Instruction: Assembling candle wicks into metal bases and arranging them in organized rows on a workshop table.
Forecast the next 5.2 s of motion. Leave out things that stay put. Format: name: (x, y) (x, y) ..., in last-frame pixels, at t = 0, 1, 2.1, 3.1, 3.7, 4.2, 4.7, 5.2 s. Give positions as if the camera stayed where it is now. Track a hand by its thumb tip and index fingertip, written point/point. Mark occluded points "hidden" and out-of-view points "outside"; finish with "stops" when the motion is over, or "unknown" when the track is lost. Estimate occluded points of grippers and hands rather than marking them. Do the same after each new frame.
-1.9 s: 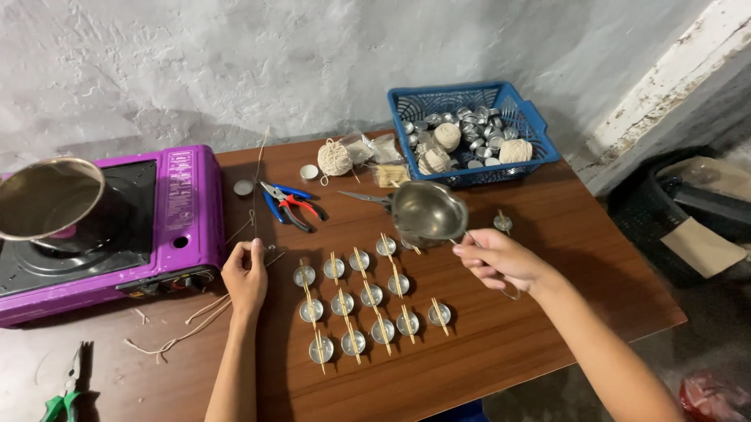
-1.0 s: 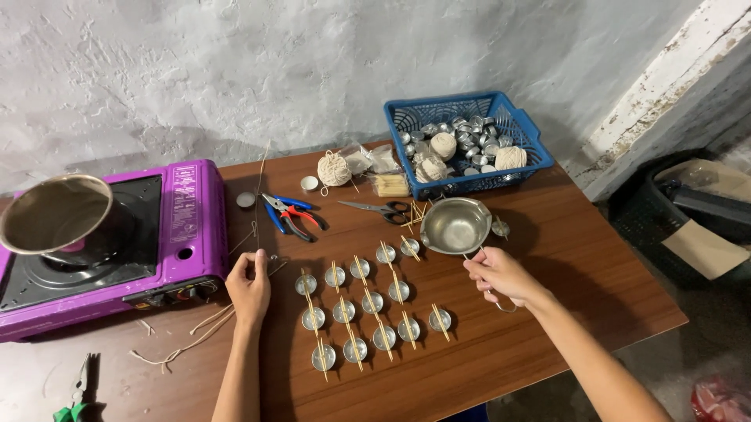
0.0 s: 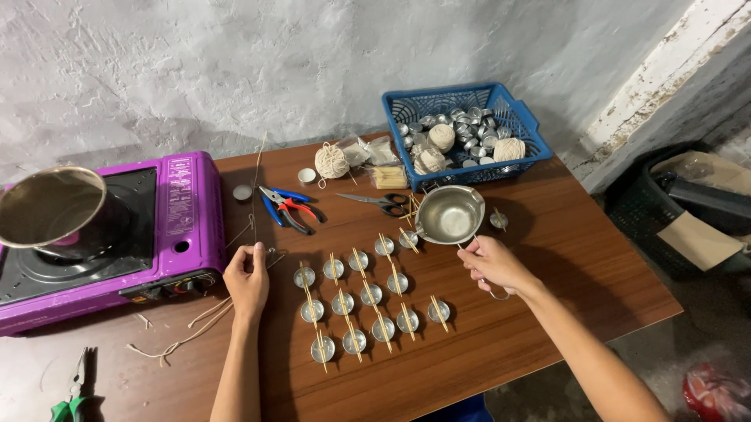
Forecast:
steel melting pot with wire handle: (451, 215) (456, 218) (338, 212) (340, 220) stops
tealight tin with wick and wooden sticks: (498, 219) (498, 219) (498, 219) (498, 219) (498, 219) (498, 219) (499, 223) (468, 246)
right hand: (459, 252)/(465, 256) (476, 254)/(481, 262) (388, 222)/(390, 215) (380, 221)/(374, 214) (509, 213)/(486, 194) (507, 237)/(505, 200) (500, 236)/(504, 203) (472, 260)/(472, 219)

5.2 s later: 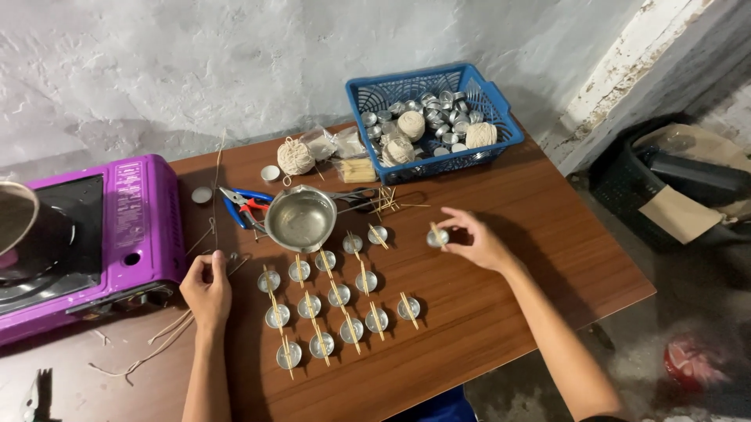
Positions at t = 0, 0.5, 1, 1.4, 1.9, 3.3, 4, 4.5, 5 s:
steel melting pot with wire handle: (300, 218) (300, 218) (300, 218) (300, 218) (300, 218) (386, 213) (435, 233) (428, 235) (424, 236)
tealight tin with wick and wooden sticks: (438, 237) (396, 268) stops
right hand: (443, 251)/(441, 209) (408, 281)/(394, 238) (406, 284)/(393, 237) (410, 278)/(399, 233) (347, 225)/(334, 183) (427, 249)/(443, 250) (466, 274)/(475, 278) (457, 278)/(468, 283) (453, 279)/(463, 284)

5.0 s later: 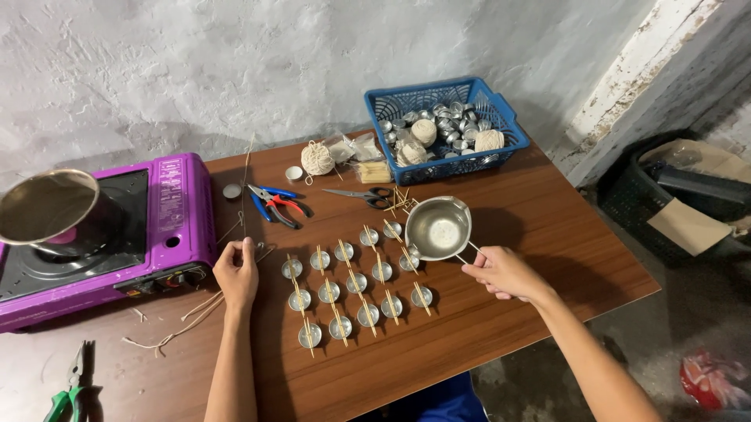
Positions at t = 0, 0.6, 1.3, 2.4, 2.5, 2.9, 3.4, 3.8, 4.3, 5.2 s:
steel melting pot with wire handle: (438, 229) (437, 228) (438, 229) (461, 261) (460, 261) (459, 263) (459, 264) (458, 266) (459, 267) (454, 246)
right hand: (465, 268)/(475, 274) (465, 271)/(473, 276) (466, 272)/(475, 277) (491, 308)/(502, 316) (490, 307)/(501, 315) (491, 310)/(500, 318) (491, 313)/(500, 320) (489, 315)/(498, 322) (489, 315)/(498, 321) (485, 289)/(497, 300)

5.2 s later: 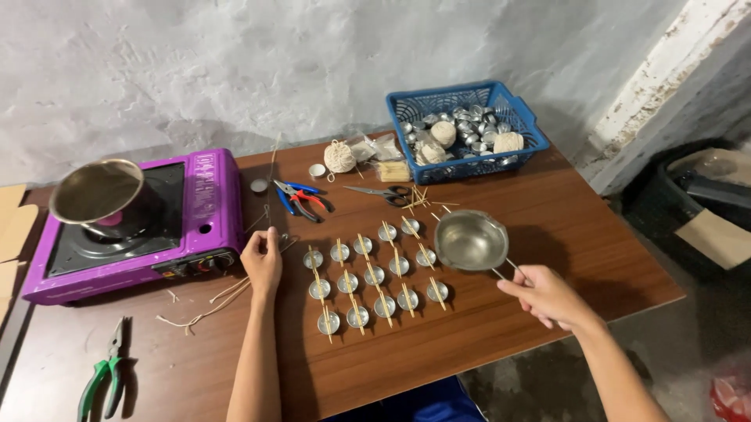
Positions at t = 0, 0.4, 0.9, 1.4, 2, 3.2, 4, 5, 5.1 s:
steel melting pot with wire handle: (471, 240) (374, 193) (348, 201) stops
left hand: (271, 228)/(276, 238) (274, 228)/(277, 239) (271, 228)/(276, 240) (275, 231)/(279, 243) (278, 236)/(278, 246) (284, 239)/(284, 249) stops
right hand: (500, 283)/(513, 295) (407, 222)/(427, 227) (380, 221)/(395, 218) (383, 223)/(387, 204) (434, 208)/(436, 204) (450, 277)/(442, 256) (437, 278)/(424, 247) (436, 241)/(428, 223) (431, 235)/(424, 212)

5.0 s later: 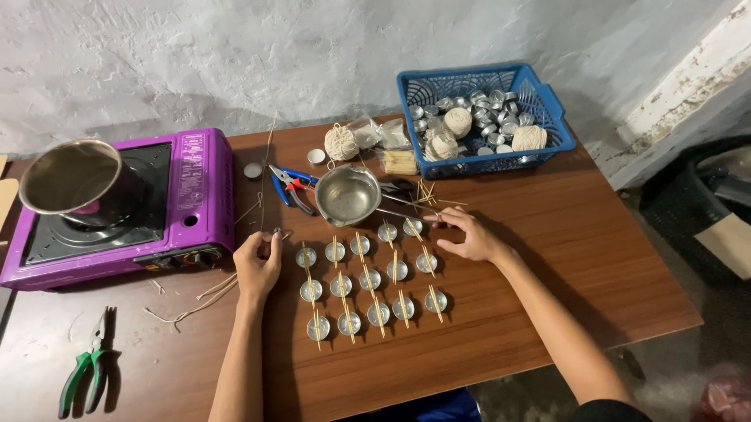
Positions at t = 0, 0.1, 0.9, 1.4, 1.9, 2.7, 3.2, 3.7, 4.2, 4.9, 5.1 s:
steel melting pot with wire handle: (347, 195) (347, 195) (347, 195) (347, 195) (347, 195) (331, 191) (207, 159) (68, 146) (63, 164) (74, 172) (72, 174)
left hand: (277, 235)/(276, 244) (277, 235)/(275, 244) (278, 234)/(277, 244) (277, 235)/(276, 245) (274, 229)/(277, 238) (358, 209)/(357, 235) (250, 179)/(262, 194) (99, 178)/(118, 168) (92, 193)/(106, 179) (103, 200)/(117, 188) (102, 199)/(118, 189)
right hand: (437, 245)/(430, 224) (432, 239)/(427, 212) (423, 247)/(409, 206) (420, 246)/(408, 199) (415, 229)/(409, 190) (373, 226)/(380, 219) (262, 201)/(276, 195) (127, 186)/(148, 182) (108, 204)/(130, 201) (119, 210)/(139, 204) (114, 211)/(138, 202)

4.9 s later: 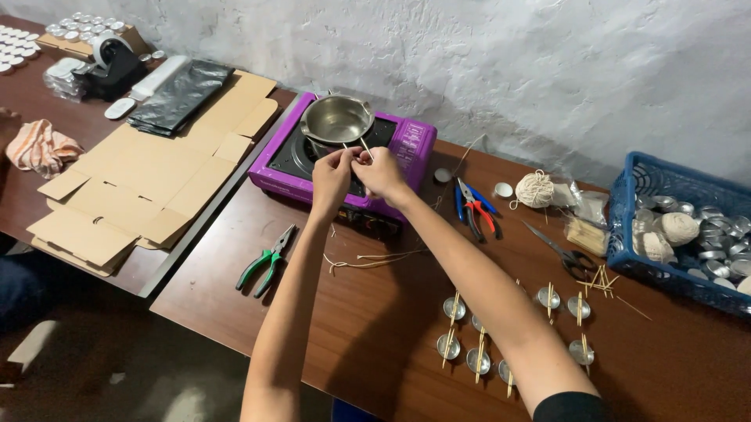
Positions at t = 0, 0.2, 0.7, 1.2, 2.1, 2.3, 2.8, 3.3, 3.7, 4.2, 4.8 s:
left hand: (352, 152)/(363, 147) (352, 151)/(363, 148) (359, 154)/(365, 155) (359, 158)/(363, 157) (332, 185)/(327, 188) (437, 260)/(433, 250) (460, 251)/(460, 248) (455, 256)/(456, 254) stops
right hand: (348, 162)/(358, 164) (346, 162)/(358, 162) (348, 165)/(358, 164) (346, 167)/(357, 167) (434, 175)/(452, 148) (499, 230)/(499, 213) (592, 310)/(594, 298) (563, 293)/(560, 283) (566, 289)/(556, 285) (564, 296)/(552, 285) (549, 354)/(564, 324)

